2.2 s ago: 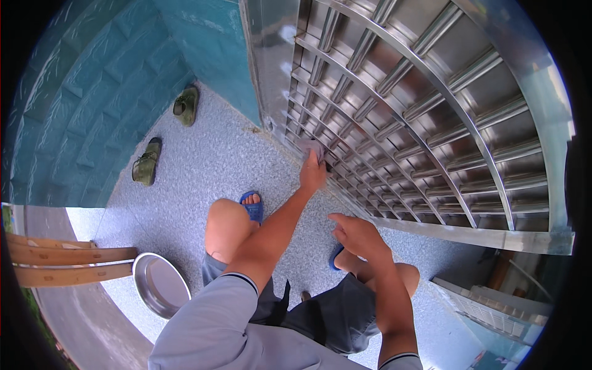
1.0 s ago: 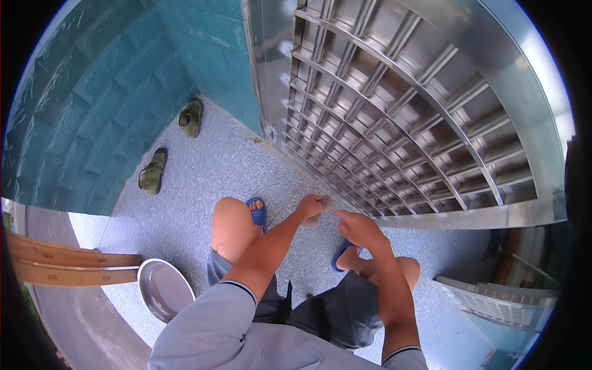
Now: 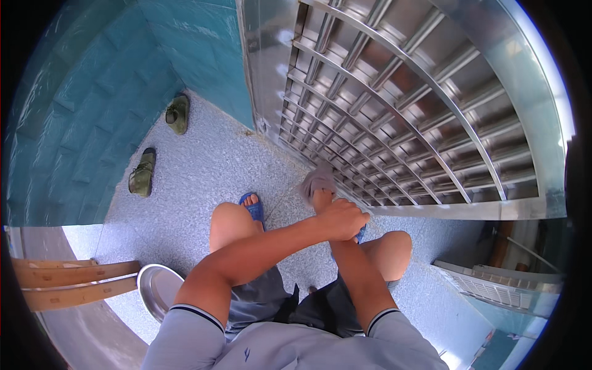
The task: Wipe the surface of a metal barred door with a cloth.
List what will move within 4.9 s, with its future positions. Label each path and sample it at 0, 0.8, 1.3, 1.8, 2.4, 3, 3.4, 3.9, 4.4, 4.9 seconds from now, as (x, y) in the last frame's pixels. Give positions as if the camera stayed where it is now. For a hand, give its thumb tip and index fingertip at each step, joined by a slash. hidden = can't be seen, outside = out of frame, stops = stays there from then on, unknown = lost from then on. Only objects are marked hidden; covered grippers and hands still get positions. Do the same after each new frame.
grey cleaning cloth: (317, 180) (280, 160) (256, 174) (307, 159) (316, 162) (288, 167) (314, 159) (309, 167) (320, 157) (296, 180)
left hand: (352, 232)/(355, 219) (350, 218)/(350, 212) (351, 212)/(351, 208) (339, 215)/(342, 210) (338, 215)/(340, 213) (338, 213)/(340, 208) (333, 211)/(335, 208) (342, 213)/(343, 209) (344, 199)/(348, 194) (334, 208)/(337, 204)
right hand: (307, 191)/(310, 192) (293, 154)/(295, 153) (273, 165)/(262, 161) (308, 162)/(313, 159) (306, 169)/(312, 162) (301, 163)/(310, 160) (304, 169)/(313, 165) (313, 171)/(320, 160) (323, 171)/(328, 170) (312, 187)/(314, 182)

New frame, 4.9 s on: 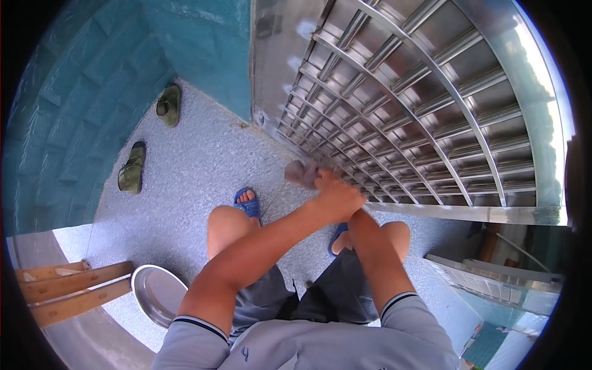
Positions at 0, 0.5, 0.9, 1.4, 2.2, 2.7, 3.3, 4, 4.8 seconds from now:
grey cleaning cloth: (303, 173) (301, 177) (308, 217) (310, 215) (348, 172) (349, 164) (341, 165) (344, 171) (319, 190)
left hand: (347, 206)/(350, 202) (349, 191)/(346, 181) (333, 186)/(334, 178) (342, 159)/(342, 150) (344, 153)/(346, 147) (334, 153)/(334, 147) (334, 154)/(333, 148) unknown
right hand: (320, 180)/(322, 175) (344, 189)/(332, 180) (330, 205)/(323, 193) (332, 205)/(321, 193) (329, 167)/(331, 163) (341, 180)/(341, 181) (321, 170)/(320, 166) (326, 172)/(330, 170) (330, 183)/(326, 182)

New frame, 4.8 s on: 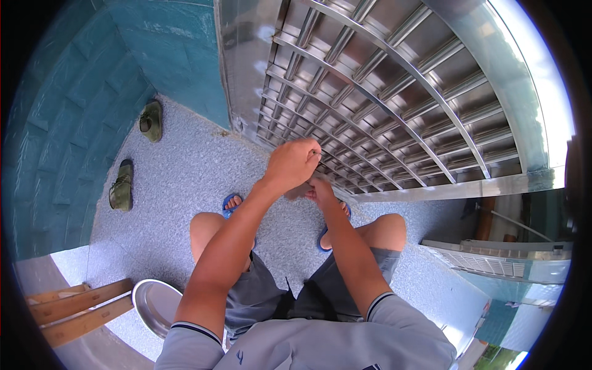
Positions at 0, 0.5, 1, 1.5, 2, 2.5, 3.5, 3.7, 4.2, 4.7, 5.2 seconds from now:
grey cleaning cloth: (302, 189) (338, 173) (327, 174) (324, 173) (330, 162) (326, 173) (323, 186) (344, 180) (336, 180) (321, 195) (338, 179)
left hand: (318, 157)/(317, 152) (317, 161)/(316, 156) (319, 166)/(318, 160) (311, 169)/(312, 162) (305, 176)/(306, 167) (308, 180)/(310, 171) (313, 181)/(315, 171) (313, 181)/(314, 171) (313, 185)/(316, 175) stops
right hand: (313, 181)/(309, 180) (326, 173)/(322, 170) (325, 186)/(328, 187) (326, 187)/(330, 187) (332, 165)/(333, 165) (320, 182)/(321, 181) (339, 180)/(334, 184) (344, 178)/(341, 181) (326, 181)/(330, 185) (322, 193)/(319, 202) (329, 185)/(331, 190)

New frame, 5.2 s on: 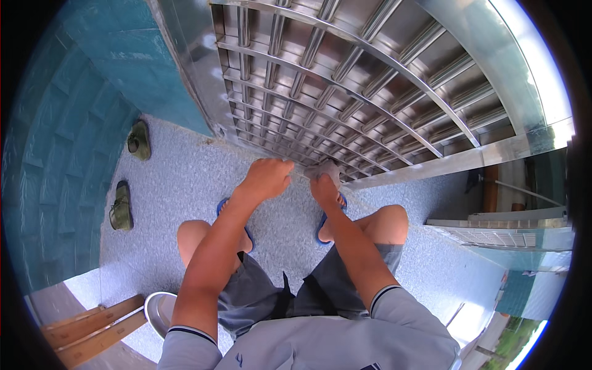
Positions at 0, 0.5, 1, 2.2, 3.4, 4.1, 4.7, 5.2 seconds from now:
grey cleaning cloth: (325, 170) (299, 189) (329, 167) (333, 173) (334, 176) (335, 171) (336, 172) (340, 175)
right hand: (316, 178)/(320, 182) (309, 183)/(305, 187) (314, 166)/(317, 165) (334, 178)/(334, 176) (326, 186)/(337, 182) (343, 174)/(345, 183) (337, 172)/(336, 174) (330, 186)/(338, 183)

